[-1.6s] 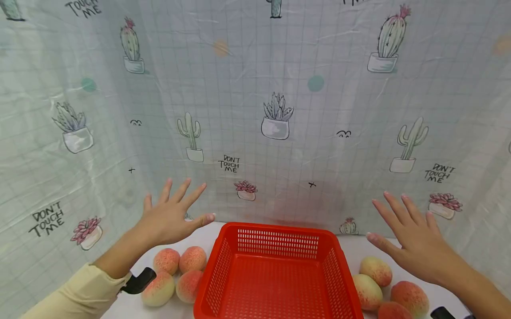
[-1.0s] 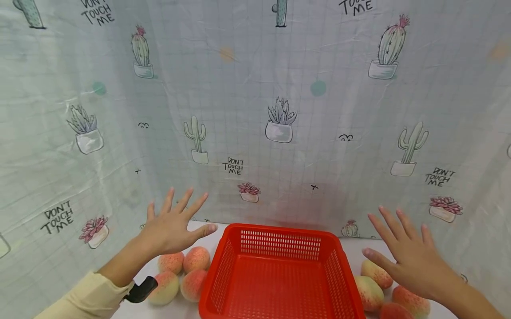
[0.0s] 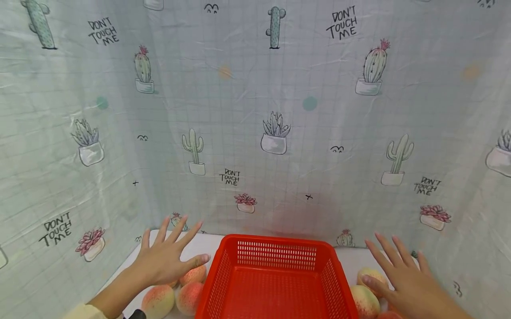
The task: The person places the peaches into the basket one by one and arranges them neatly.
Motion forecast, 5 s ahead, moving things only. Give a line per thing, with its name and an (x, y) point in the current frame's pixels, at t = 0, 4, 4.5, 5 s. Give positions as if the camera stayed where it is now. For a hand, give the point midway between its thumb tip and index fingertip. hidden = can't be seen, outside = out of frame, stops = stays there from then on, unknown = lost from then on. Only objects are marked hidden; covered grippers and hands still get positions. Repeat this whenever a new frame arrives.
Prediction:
left hand: (204, 240) (209, 280) stops

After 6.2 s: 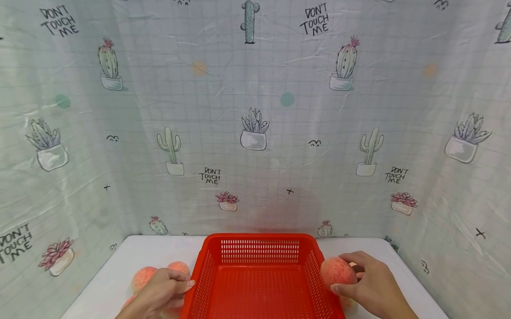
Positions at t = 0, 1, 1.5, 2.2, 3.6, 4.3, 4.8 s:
reddish-pink peach: (338, 274) (318, 262) (313, 259) (304, 254) (297, 254) (294, 256) (291, 261)
right hand: (332, 274) (313, 263) (309, 260) (300, 256) (294, 259) (290, 260) (288, 265)

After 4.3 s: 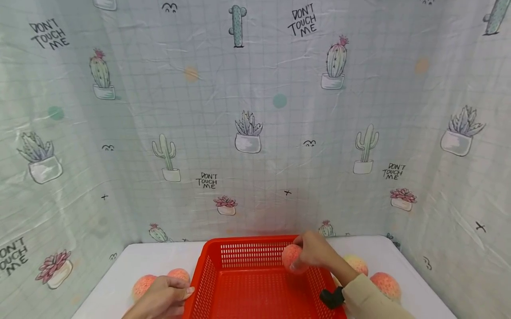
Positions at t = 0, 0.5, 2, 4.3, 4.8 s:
reddish-pink peach: (294, 258) (292, 262) (292, 270) stops
right hand: (290, 262) (288, 267) (290, 261) (377, 280) (376, 274)

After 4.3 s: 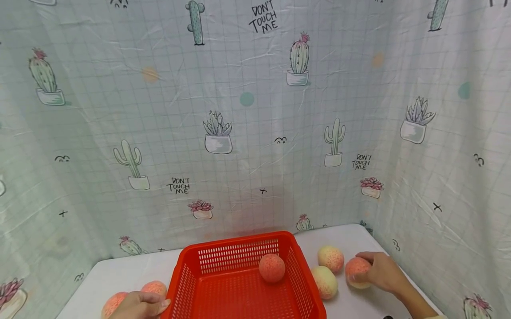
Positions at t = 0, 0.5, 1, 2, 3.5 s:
pink and yellow peach: (359, 272) (357, 267) (349, 261) (332, 257) (300, 254)
right hand: (352, 268) (350, 262) (342, 257) (325, 253) (293, 253)

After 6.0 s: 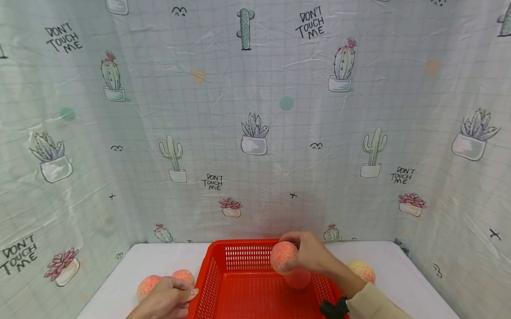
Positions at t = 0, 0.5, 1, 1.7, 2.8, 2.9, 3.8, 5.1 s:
pink and yellow peach: (284, 257) (279, 257) (274, 261) (271, 269) (269, 274) stops
right hand: (277, 258) (270, 257) (265, 262) (263, 269) (274, 259) (284, 253) (358, 261) (357, 265)

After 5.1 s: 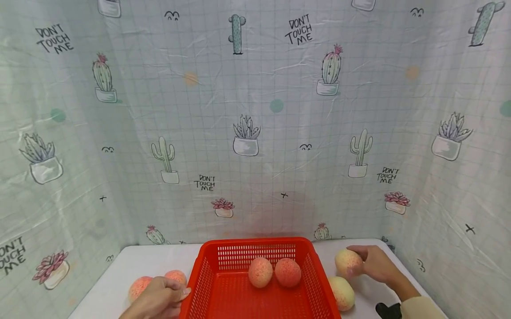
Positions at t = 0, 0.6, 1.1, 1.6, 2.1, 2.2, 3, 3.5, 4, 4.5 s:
yellow peach with pink blush: (349, 264) (340, 253) (326, 248) (306, 245) (283, 248) (281, 248) (255, 256) (246, 259) (240, 262) (235, 265)
right hand: (346, 262) (339, 252) (323, 248) (302, 244) (279, 247) (276, 248) (249, 257) (241, 260) (236, 262) (231, 266)

